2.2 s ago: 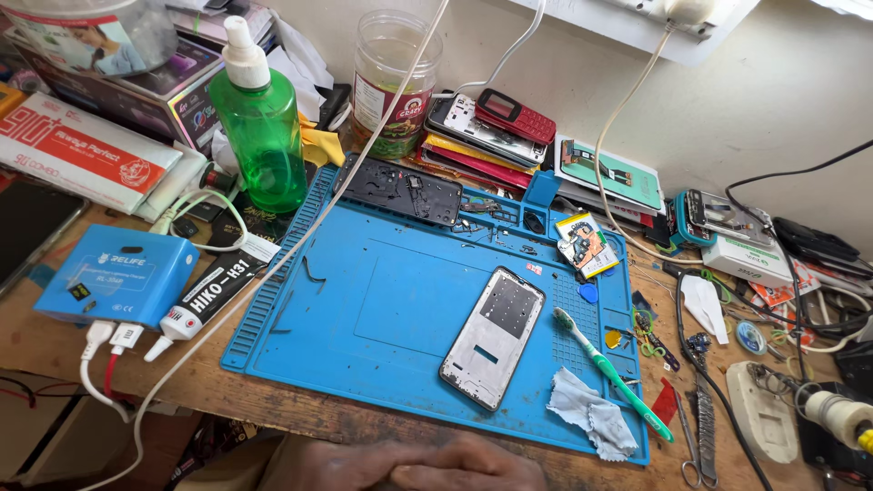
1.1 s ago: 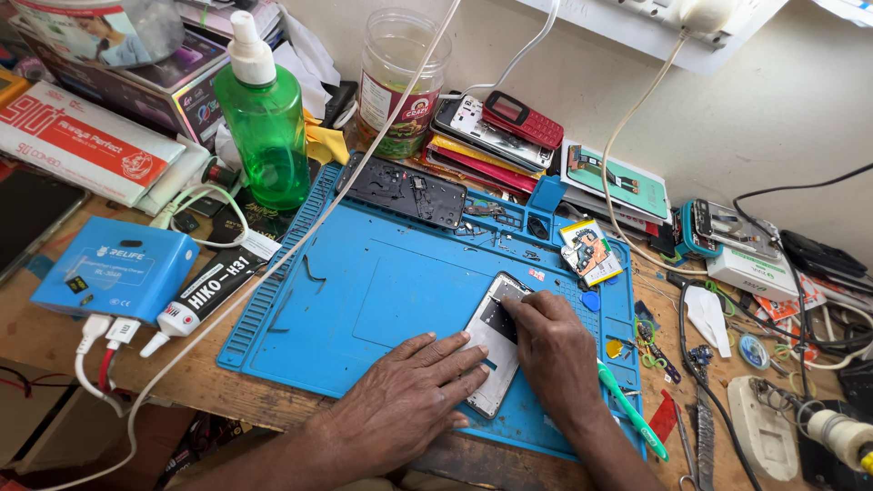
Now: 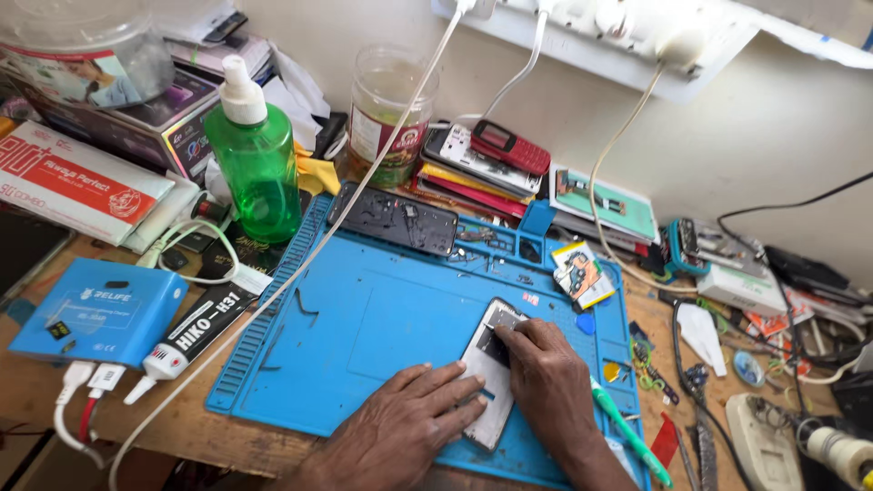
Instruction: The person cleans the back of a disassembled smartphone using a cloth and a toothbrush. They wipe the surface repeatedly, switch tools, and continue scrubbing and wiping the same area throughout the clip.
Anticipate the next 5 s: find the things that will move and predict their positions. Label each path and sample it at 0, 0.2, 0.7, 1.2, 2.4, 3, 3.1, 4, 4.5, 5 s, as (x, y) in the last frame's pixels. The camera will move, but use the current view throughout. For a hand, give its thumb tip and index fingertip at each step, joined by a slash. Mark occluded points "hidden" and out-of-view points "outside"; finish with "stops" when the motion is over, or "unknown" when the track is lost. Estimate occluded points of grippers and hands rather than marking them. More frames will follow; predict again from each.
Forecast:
silver and black smartphone frame: (488, 372) (494, 374) (495, 375) (493, 366) (499, 362) (502, 378) (503, 378) (498, 350) stops
small metal scraper blade: (501, 321) (506, 318) (495, 338) (484, 360) hidden (503, 378) (486, 434) (454, 386) stops
left hand: (447, 434)/(480, 399) (446, 438)/(479, 404) (450, 426)/(485, 402) (460, 427)/(459, 332) (455, 420)/(462, 363) (451, 405)/(467, 359) (458, 436)/(462, 400) outside/(474, 417) stops
right hand: (516, 339)/(503, 317) (517, 332)/(506, 314) (514, 357)/(500, 333) (490, 399)/(471, 373) (479, 414)/(456, 394) (504, 408)/(490, 383) (498, 445)/(485, 419) (474, 396)/(459, 375) stops

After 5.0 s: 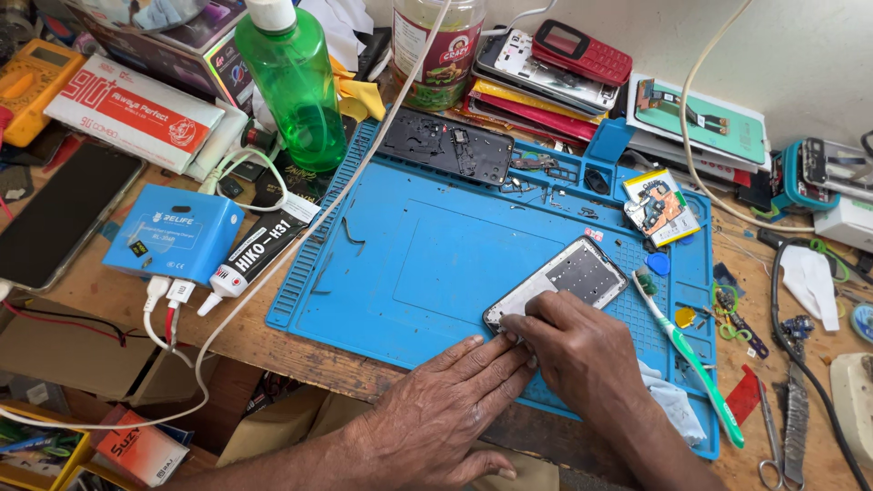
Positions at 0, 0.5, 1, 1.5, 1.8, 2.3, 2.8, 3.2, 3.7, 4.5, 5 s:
silver and black smartphone frame: (555, 293) (552, 292) (553, 290) (555, 292) (556, 293) (556, 297) (556, 298) (556, 303) (557, 302) (562, 324) (562, 324)
light blue cleaning cloth: (668, 404) (668, 404) (668, 404) (668, 404) (668, 404) (668, 404) (668, 404) (668, 404) (668, 404) (668, 404) (529, 397)
left hand: (512, 475)/(526, 357) (511, 473)/(524, 359) (510, 470)/(523, 360) (508, 477)/(519, 363) (509, 480)/(519, 363) (501, 479)/(518, 365) (495, 477)/(518, 365) (492, 477)/(520, 364) (492, 476)/(520, 363) (492, 466)/(504, 390) (489, 448)/(499, 395)
right hand: (522, 335)/(506, 317) (523, 333)/(505, 311) (521, 329)/(504, 311) (521, 331)/(507, 314) (521, 330)/(508, 313) (521, 325)/(510, 310) (518, 324)/(509, 312) (523, 322)/(516, 311) (522, 326)/(515, 308) (621, 365)/(630, 335) (605, 426)/(591, 411)

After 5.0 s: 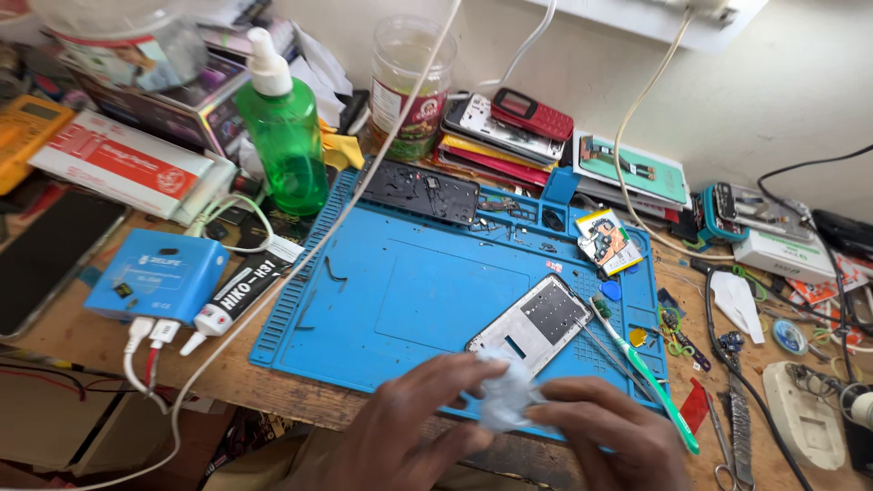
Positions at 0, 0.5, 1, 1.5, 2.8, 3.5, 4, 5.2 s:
silver and black smartphone frame: (528, 334) (528, 334) hidden hidden hidden (516, 320) stops
light blue cleaning cloth: (505, 394) (401, 343) (349, 116) (293, 93) (316, 95) (459, 349) hidden (540, 265)
left hand: (474, 429)/(479, 384) (400, 316)/(406, 307) (300, 196)/(244, 131) (317, 170)/(258, 71) (317, 179)/(233, 60) (495, 466)/(501, 375) (492, 463)/(499, 374) (479, 423)/(499, 376)
right hand: (570, 414)/(557, 401) (452, 336)/(446, 312) (357, 125)/(360, 109) (305, 86)/(297, 73) (324, 91)/(308, 70) (485, 340)/(458, 332) (490, 323)/(464, 317) (515, 295)/(502, 284)

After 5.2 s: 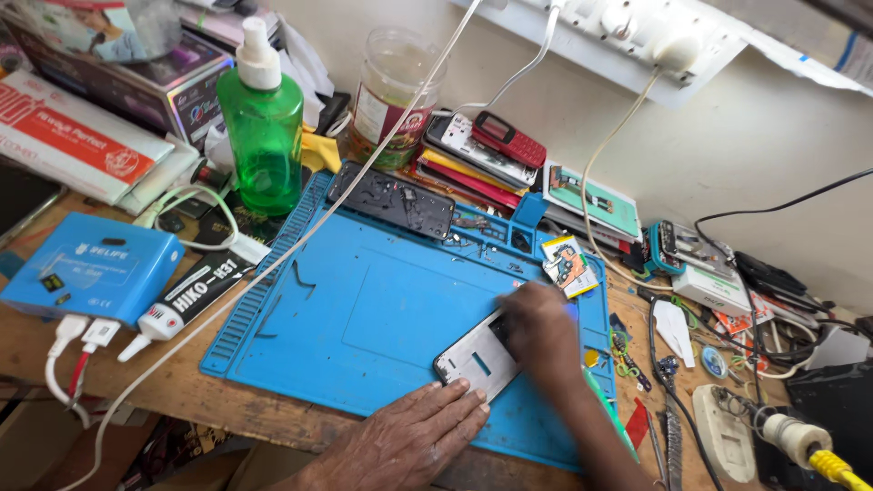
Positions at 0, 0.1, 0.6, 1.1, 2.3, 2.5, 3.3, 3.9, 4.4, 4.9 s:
silver and black smartphone frame: (491, 351) (499, 341) (527, 364) (466, 361) (455, 394) (455, 394) (453, 358) (452, 352) (456, 352) (460, 347)
light blue cleaning cloth: (518, 291) (441, 358) (630, 337) stops
green and white toothbrush: (604, 402) (604, 402) (615, 377) (609, 349) (330, 174) (335, 182) (493, 335) (496, 327) (513, 331) (527, 338)
left hand: (454, 455)/(478, 404) (451, 454)/(477, 404) (504, 451)/(494, 345) (396, 368)/(433, 286) (315, 151)/(265, 46) (304, 151)/(246, 31) (447, 463)/(448, 372) (433, 415)/(452, 368) (428, 393)/(452, 367) (426, 390)/(456, 362)
right hand: (498, 320)/(486, 308) (488, 352)/(472, 331) (609, 394)/(614, 375) (599, 343)/(583, 323) (328, 118)/(313, 81) (329, 110)/(311, 71) (455, 326)/(450, 312) (463, 323)/(456, 309) (484, 327)/(478, 313) (498, 334)/(491, 319)

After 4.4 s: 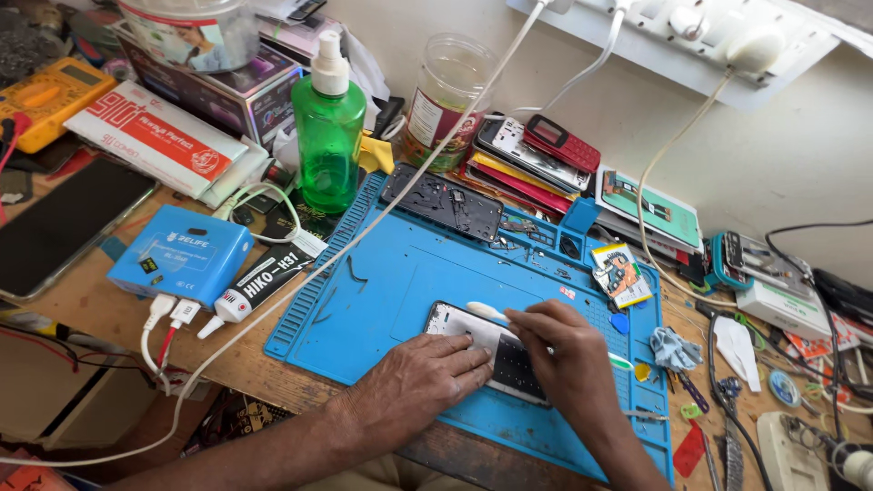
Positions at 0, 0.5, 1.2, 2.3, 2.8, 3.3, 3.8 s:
green and white toothbrush: (548, 336) (563, 343) (582, 360) (629, 366) (631, 385) (648, 410) (643, 424)
right hand: (518, 331)/(512, 317) (533, 339)/(526, 324) (549, 346)/(545, 333) (582, 357)/(575, 350) (602, 371)/(591, 356) (606, 390)/(596, 371) (601, 396)/(591, 378)

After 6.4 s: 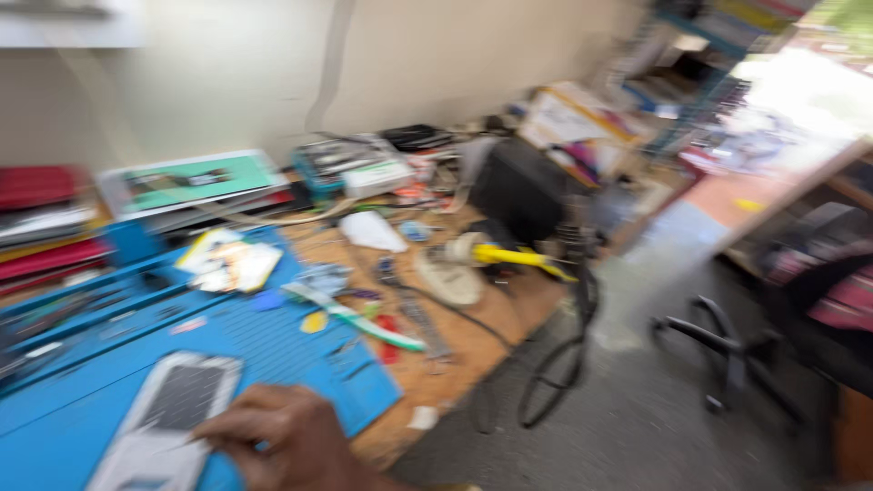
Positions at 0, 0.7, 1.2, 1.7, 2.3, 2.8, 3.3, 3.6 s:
small metal scraper blade: (180, 442) (165, 472) (179, 471) (170, 481) (168, 479) (171, 471) stops
left hand: outside/(212, 436) outside/(210, 488) outside outside outside outside stops
right hand: (230, 442)/(210, 428) (192, 459)/(167, 451) (209, 460)/(176, 453) (207, 464)/(169, 464) (207, 463)/(157, 468) (193, 448)/(157, 457) stops

